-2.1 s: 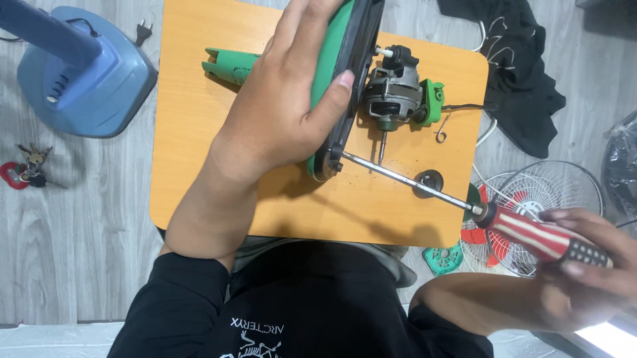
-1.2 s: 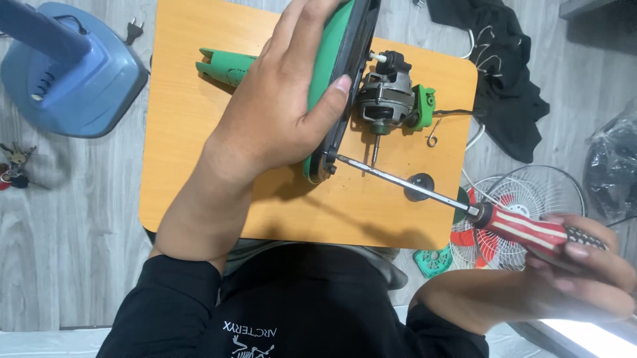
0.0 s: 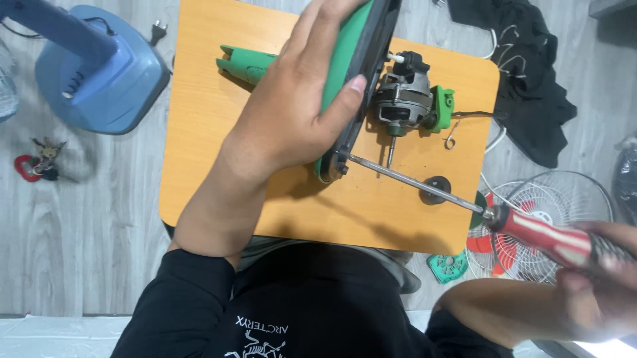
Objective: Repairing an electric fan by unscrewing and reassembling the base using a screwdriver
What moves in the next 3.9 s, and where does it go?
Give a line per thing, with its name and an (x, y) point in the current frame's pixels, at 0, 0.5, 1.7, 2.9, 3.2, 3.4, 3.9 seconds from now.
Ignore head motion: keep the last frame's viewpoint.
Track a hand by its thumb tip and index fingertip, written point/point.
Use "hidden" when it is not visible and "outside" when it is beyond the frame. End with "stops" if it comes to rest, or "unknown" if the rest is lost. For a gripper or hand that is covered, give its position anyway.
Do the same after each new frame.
screwdriver with stars-and-stripes handle: (501, 218) (508, 210) (500, 215) (504, 227) (501, 227) (497, 232) (494, 219)
right hand: (574, 275)/(606, 255) (629, 265)/(625, 215) (549, 216)/(603, 216) (614, 302)/(613, 251) (601, 300)/(602, 285) (575, 289)/(622, 301) (583, 235)/(603, 255)

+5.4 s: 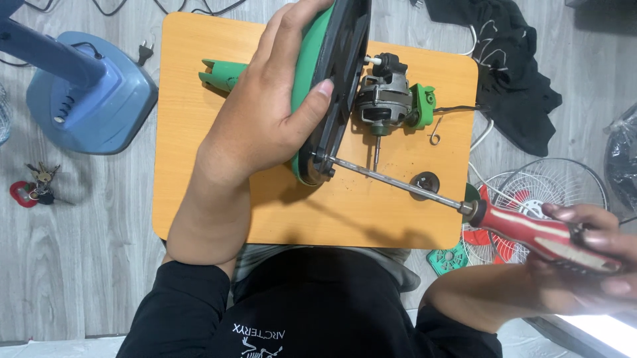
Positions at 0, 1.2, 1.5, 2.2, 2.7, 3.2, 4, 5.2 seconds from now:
screwdriver with stars-and-stripes handle: (480, 213) (476, 203) (475, 211) (469, 197) (476, 203) (481, 212) (485, 212) (355, 215)
left hand: (325, 86)/(322, 1) (325, 92)/(322, 7) (322, 93)/(316, 14) (330, 92)/(344, 35) (317, 170)/(320, 143) (322, 158)/(314, 157) (332, 151)/(338, 149) (337, 191)/(354, 178)
right hand: (540, 254)/(614, 272) (515, 235)/(574, 244) (543, 243)/outside (547, 220)/(596, 211) (523, 235)/(591, 243) (529, 252)/(584, 250) (540, 247)/(583, 246) (382, 231)/(392, 230)

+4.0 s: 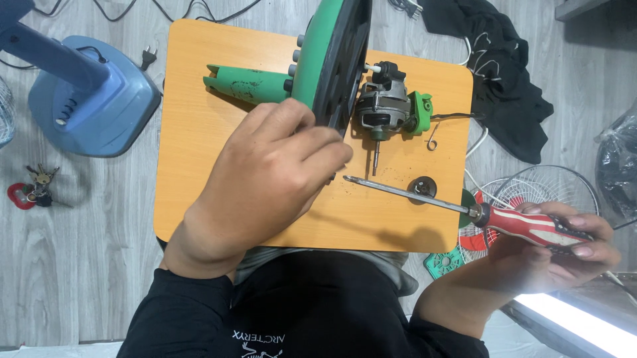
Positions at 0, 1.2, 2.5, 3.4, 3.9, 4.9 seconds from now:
screwdriver with stars-and-stripes handle: (484, 215) (356, 217) (357, 198) stops
smartphone: hidden hidden (213, 251) (199, 239) (187, 241) (143, 176)
small black rubber foot with screw: hidden hidden hidden (410, 147) (395, 138) (403, 148)
left hand: (337, 153)/(342, 152) (340, 193)/(358, 180) (396, 245)/(419, 238) (216, 244)/(207, 233) (210, 251)/(167, 251) (197, 190)/(114, 188)
right hand: (537, 251)/(579, 250) (381, 234)/(391, 233) (390, 248)/(382, 232) (408, 151)/(414, 148) (392, 141)/(402, 141) outside

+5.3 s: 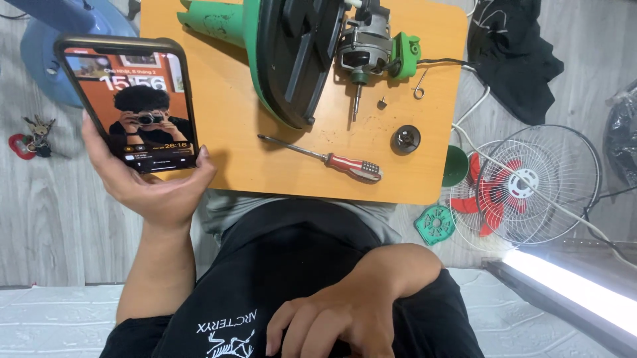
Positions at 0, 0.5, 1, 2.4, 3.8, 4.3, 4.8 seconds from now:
screwdriver with stars-and-stripes handle: (328, 159) (328, 159) (333, 155) (571, 33) (470, 56) (470, 92) (448, 92)
green fan base with black bottom plate: (294, 42) (294, 42) (294, 42) (301, 19) (247, 69) (270, 52) (274, 52)
smartphone: (134, 104) (57, 131) (108, 206) hidden (109, 198) stops
left hand: (198, 148)/(91, 120) (118, 154)/(22, 155) (140, 208)/(108, 217) outside (208, 97)/(211, 21) (230, 84)/(235, 26) (224, 87)/(238, 43)
right hand: outside (374, 335)/(376, 311) (336, 178)/(339, 157) outside (606, 82)/outside (633, 91)/outside (620, 97)/outside

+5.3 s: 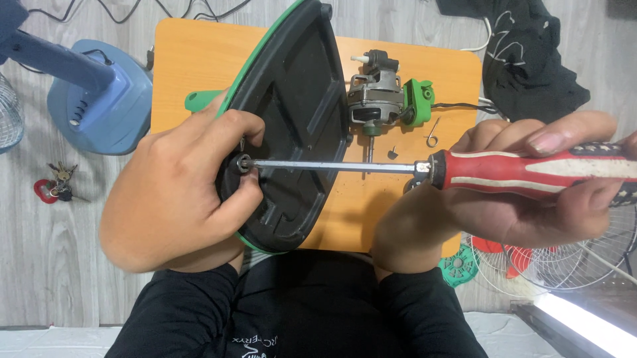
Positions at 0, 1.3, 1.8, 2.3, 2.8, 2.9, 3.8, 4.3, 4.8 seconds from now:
screwdriver with stars-and-stripes handle: (440, 169) (423, 224) (428, 205) (414, 216) (394, 220) (378, 212) (320, 240) (312, 239) (327, 246)
green fan base with black bottom plate: (289, 129) (288, 128) (289, 130) (286, 121) (284, 124) (281, 125) (241, 146) (241, 146) (248, 146)
left hand: (244, 175)/(254, 135) (236, 169)/(252, 131) (239, 172)/(255, 133) (243, 164)/(254, 121) (246, 198)/(257, 136) (238, 205)/(251, 133) (317, 355)/(355, 357) (210, 179)/(207, 63) (241, 132)/(255, 97)
right hand: (596, 186)/(578, 147) (483, 258)/(519, 216) (545, 331)/(540, 209) (493, 296)/(575, 291) (512, 308)/(566, 246) (472, 274)/(532, 230) (391, 306)/(398, 277) (379, 299)/(386, 273) (394, 314)/(409, 285)

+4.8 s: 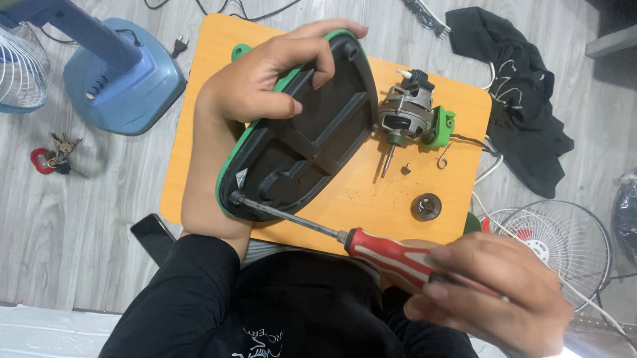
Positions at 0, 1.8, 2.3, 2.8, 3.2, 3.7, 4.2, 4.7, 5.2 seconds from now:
screwdriver with stars-and-stripes handle: (353, 241) (426, 195) (424, 170) (404, 173) (419, 177) (405, 182) (407, 186) (404, 192) (401, 195)
green fan base with black bottom plate: (304, 132) (299, 81) (300, 84) (316, 87) stops
left hand: (288, 120)/(308, 89) (253, 3)/outside outside/(243, 19) (289, 169)/(276, 124) (286, 168)/(283, 150) (287, 168)/(286, 151) (288, 166)/(288, 143) (287, 166)/(285, 137) (286, 165)/(285, 136)
right hand: (413, 313)/(435, 284) (502, 252)/(542, 245) (504, 188)/(563, 162) (475, 199)/(515, 178) (498, 208)/(545, 196) (492, 225)/(533, 212) (492, 235)/(532, 221) (472, 239)/(518, 238) (472, 241)/(511, 246)

